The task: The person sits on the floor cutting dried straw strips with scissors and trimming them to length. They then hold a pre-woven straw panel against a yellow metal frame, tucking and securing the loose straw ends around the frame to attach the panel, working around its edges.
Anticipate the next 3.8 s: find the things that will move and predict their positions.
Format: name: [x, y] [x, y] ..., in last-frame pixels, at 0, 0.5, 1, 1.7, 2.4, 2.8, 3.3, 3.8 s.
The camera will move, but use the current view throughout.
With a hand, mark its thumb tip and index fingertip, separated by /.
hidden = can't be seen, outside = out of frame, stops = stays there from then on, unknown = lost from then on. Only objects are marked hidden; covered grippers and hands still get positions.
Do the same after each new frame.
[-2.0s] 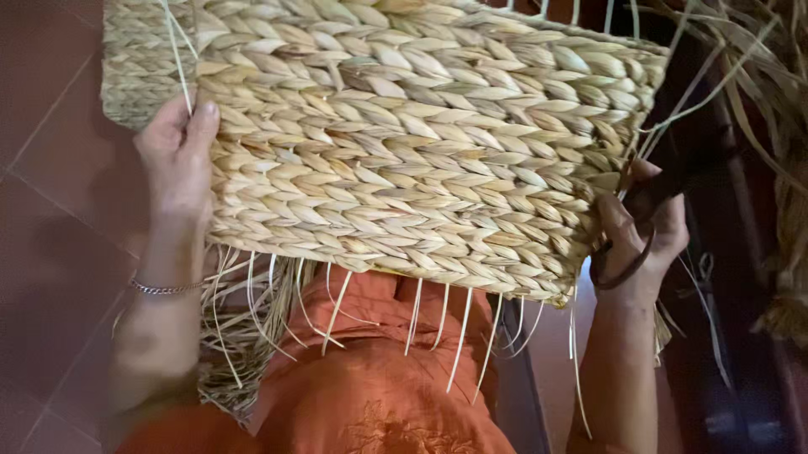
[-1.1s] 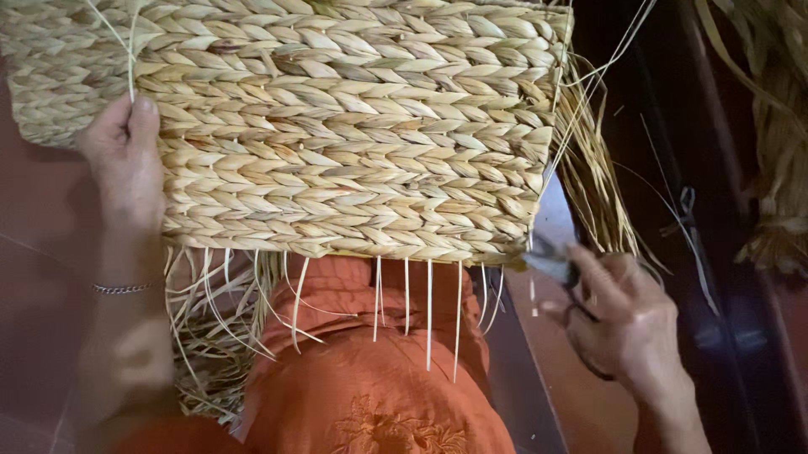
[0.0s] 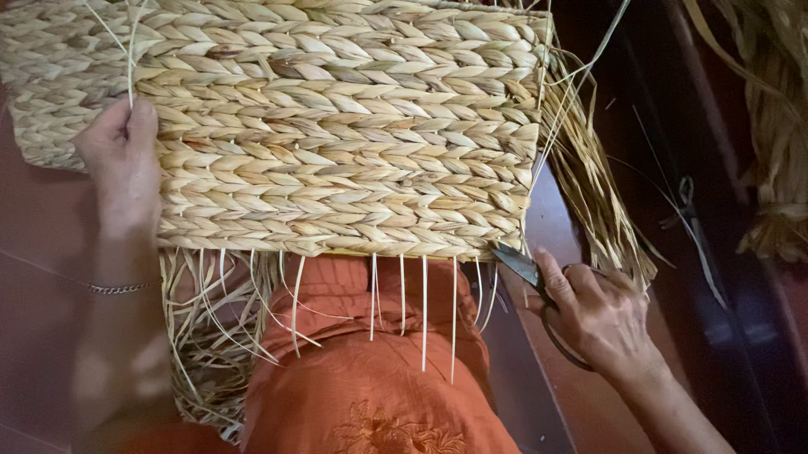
woven straw panel on yellow metal frame: [343, 129] [342, 127] [343, 126] [342, 123] [340, 122] [357, 108] [357, 90] [355, 78]
large black scissors: [549, 285] [545, 273] [557, 283] [558, 273] [556, 280] [610, 199] [552, 140] [554, 139]
left hand: [147, 102]/[160, 116] [148, 107]/[159, 110] [148, 121]/[155, 117] [145, 104]/[156, 117] [147, 103]/[158, 109] [134, 83]/[160, 91] [119, 72]/[163, 74] [149, 89]/[171, 84]
right hand: [528, 302]/[539, 247] [543, 282]/[542, 236] [539, 305]/[551, 248] [545, 294]/[548, 237] [528, 295]/[550, 234] [588, 182]/[591, 161] [531, 142]/[530, 143] [537, 141]/[534, 134]

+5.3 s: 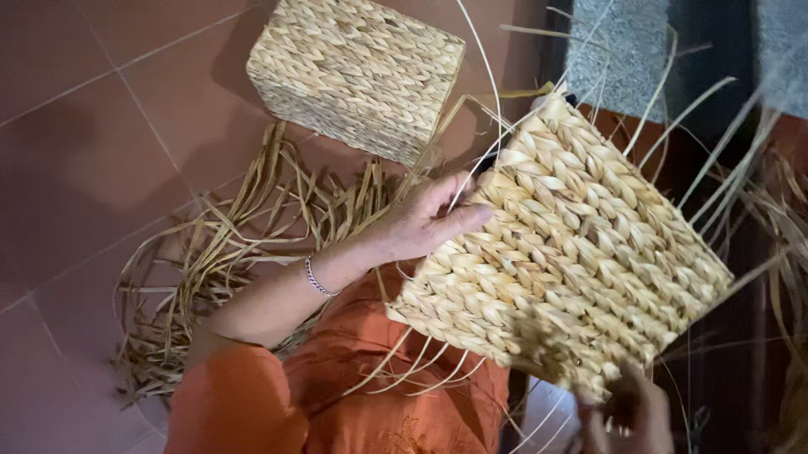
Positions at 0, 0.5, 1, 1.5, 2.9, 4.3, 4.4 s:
large black scissors: [612, 404] [530, 312] [523, 312] [522, 314] [515, 317] [541, 322] [591, 326]
left hand: [483, 213]/[473, 211] [487, 247]/[488, 214] [469, 272]/[474, 223] [470, 266]/[490, 205] [468, 266]/[482, 228] stops
right hand: [582, 387]/[628, 368] [502, 318]/[548, 285] [491, 317]/[542, 286] [494, 325]/[543, 289] [502, 322]/[537, 293] [511, 327]/[558, 286] [565, 322]/[601, 295]

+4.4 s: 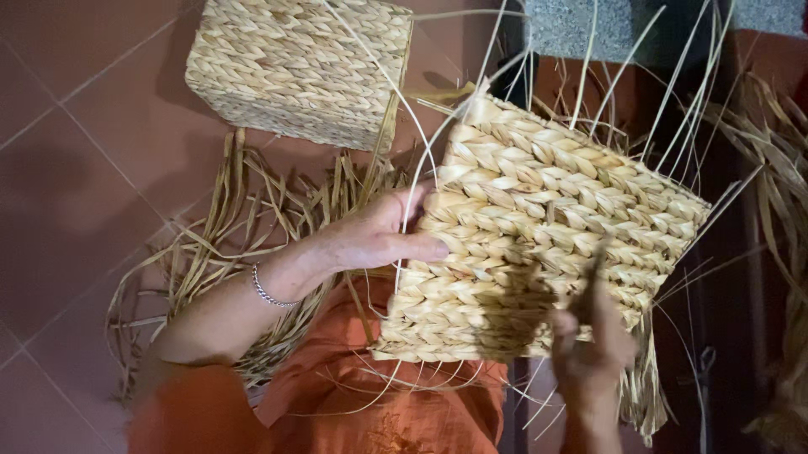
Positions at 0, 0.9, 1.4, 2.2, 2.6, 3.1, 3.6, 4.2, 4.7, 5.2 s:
woven straw panel on yellow metal frame: [533, 237] [540, 224] [590, 130] [576, 143] [609, 135] [602, 159] [527, 208] [463, 289] [452, 289] [464, 295]
large black scissors: [587, 296] [736, 283] [805, 233] [799, 219] [786, 218] [774, 249] [684, 318] [591, 371] [599, 416] outside
left hand: [444, 253]/[459, 205] [414, 217]/[428, 173] [399, 116]/[387, 91] [401, 88]/[415, 73] [421, 93]/[430, 88] [409, 100]/[423, 109] [373, 182]/[386, 150] [353, 277]/[351, 233] [250, 249]/[244, 225] [439, 331]/[446, 328]
right hand: [559, 296]/[594, 262] [728, 266]/[712, 274] outside/[785, 187] outside/[770, 199] outside/[761, 205] outside/[764, 210] [683, 288]/[701, 276] [563, 364]/[585, 351] [585, 400]/[599, 395] outside/[544, 450]

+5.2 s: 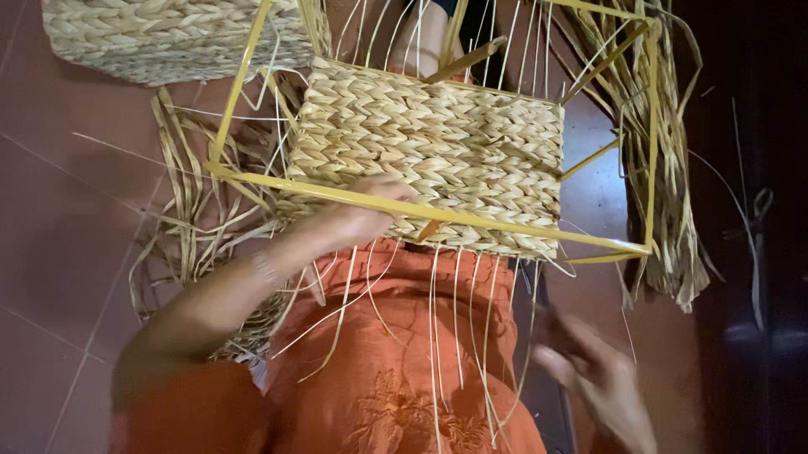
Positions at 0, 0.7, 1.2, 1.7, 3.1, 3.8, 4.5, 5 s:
woven straw panel on yellow metal frame: [427, 158] [432, 151] [433, 149] [432, 146] [431, 143] [422, 129] [427, 139] [422, 131]
large black scissors: [562, 340] [496, 227] [490, 225] [479, 209] [455, 170] [429, 169] [417, 161] [438, 155]
left hand: [406, 209]/[416, 203] [455, 189]/[451, 186] [458, 189]/[454, 187] [451, 167]/[446, 166] [396, 150]/[396, 142] [371, 129]/[371, 122] [344, 155]/[344, 128] [338, 142]/[335, 132]
right hand: [541, 353]/[549, 306] [477, 260]/[509, 217] [484, 251]/[500, 207] [466, 240]/[489, 190] [458, 202]/[460, 148] [443, 194]/[430, 155] [423, 182]/[420, 149] [441, 183]/[438, 136]

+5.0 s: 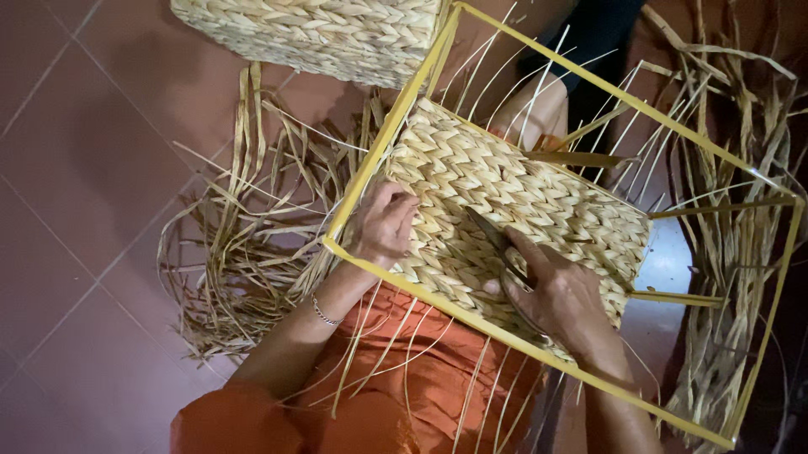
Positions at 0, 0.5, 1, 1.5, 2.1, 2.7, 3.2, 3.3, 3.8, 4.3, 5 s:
large black scissors: [508, 252] [491, 241] [478, 234] [454, 221] [442, 225] [441, 220] [444, 225] [469, 219] [488, 204] [487, 215] [620, 287]
left hand: [411, 208]/[413, 200] [414, 209]/[413, 205] [414, 197]/[415, 210] [415, 192]/[413, 193] [407, 180]/[408, 179] [416, 191]/[415, 191] [417, 173]/[414, 176] [425, 167]/[427, 166] [454, 167]/[449, 176] [457, 158]/[451, 159] [495, 173]/[498, 175]
right hand: [502, 284]/[514, 233] [487, 278]/[499, 222] [471, 273]/[483, 215] [445, 261]/[456, 201] [447, 243]/[451, 201] [436, 245]/[447, 194] [450, 243]/[449, 201] [465, 242]/[477, 196] [481, 238]/[499, 189] [481, 234]/[496, 195] [595, 290]/[630, 268]

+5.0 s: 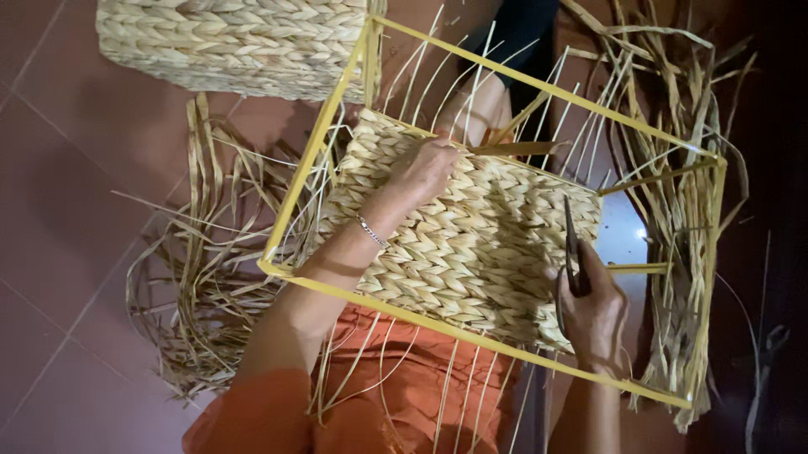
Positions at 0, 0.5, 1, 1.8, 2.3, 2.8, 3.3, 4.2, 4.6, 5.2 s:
woven straw panel on yellow metal frame: [461, 230] [457, 229] [454, 228] [454, 232] [454, 231] [456, 234] [453, 235] [455, 238] [450, 237] [445, 236]
large black scissors: [574, 259] [557, 292] [542, 280] [523, 265] [526, 264] [552, 296] [525, 293] [513, 276] [557, 273] [546, 245]
left hand: [447, 166]/[450, 168] [496, 198]/[490, 201] [533, 218]/[528, 224] [529, 216]/[523, 218] [530, 223]/[523, 228] [515, 215]/[511, 216] [509, 234]/[501, 239] [516, 197]/[508, 203] [515, 188]/[512, 194] [533, 181]/[531, 191]
right hand: [552, 265]/[582, 240] [539, 304]/[566, 279] [517, 305]/[559, 274] [514, 283]/[540, 253] [511, 283]/[544, 244] [531, 301]/[556, 275] [512, 319]/[544, 281] [505, 298]/[526, 262] [532, 273]/[561, 255] [513, 267]/[568, 239]

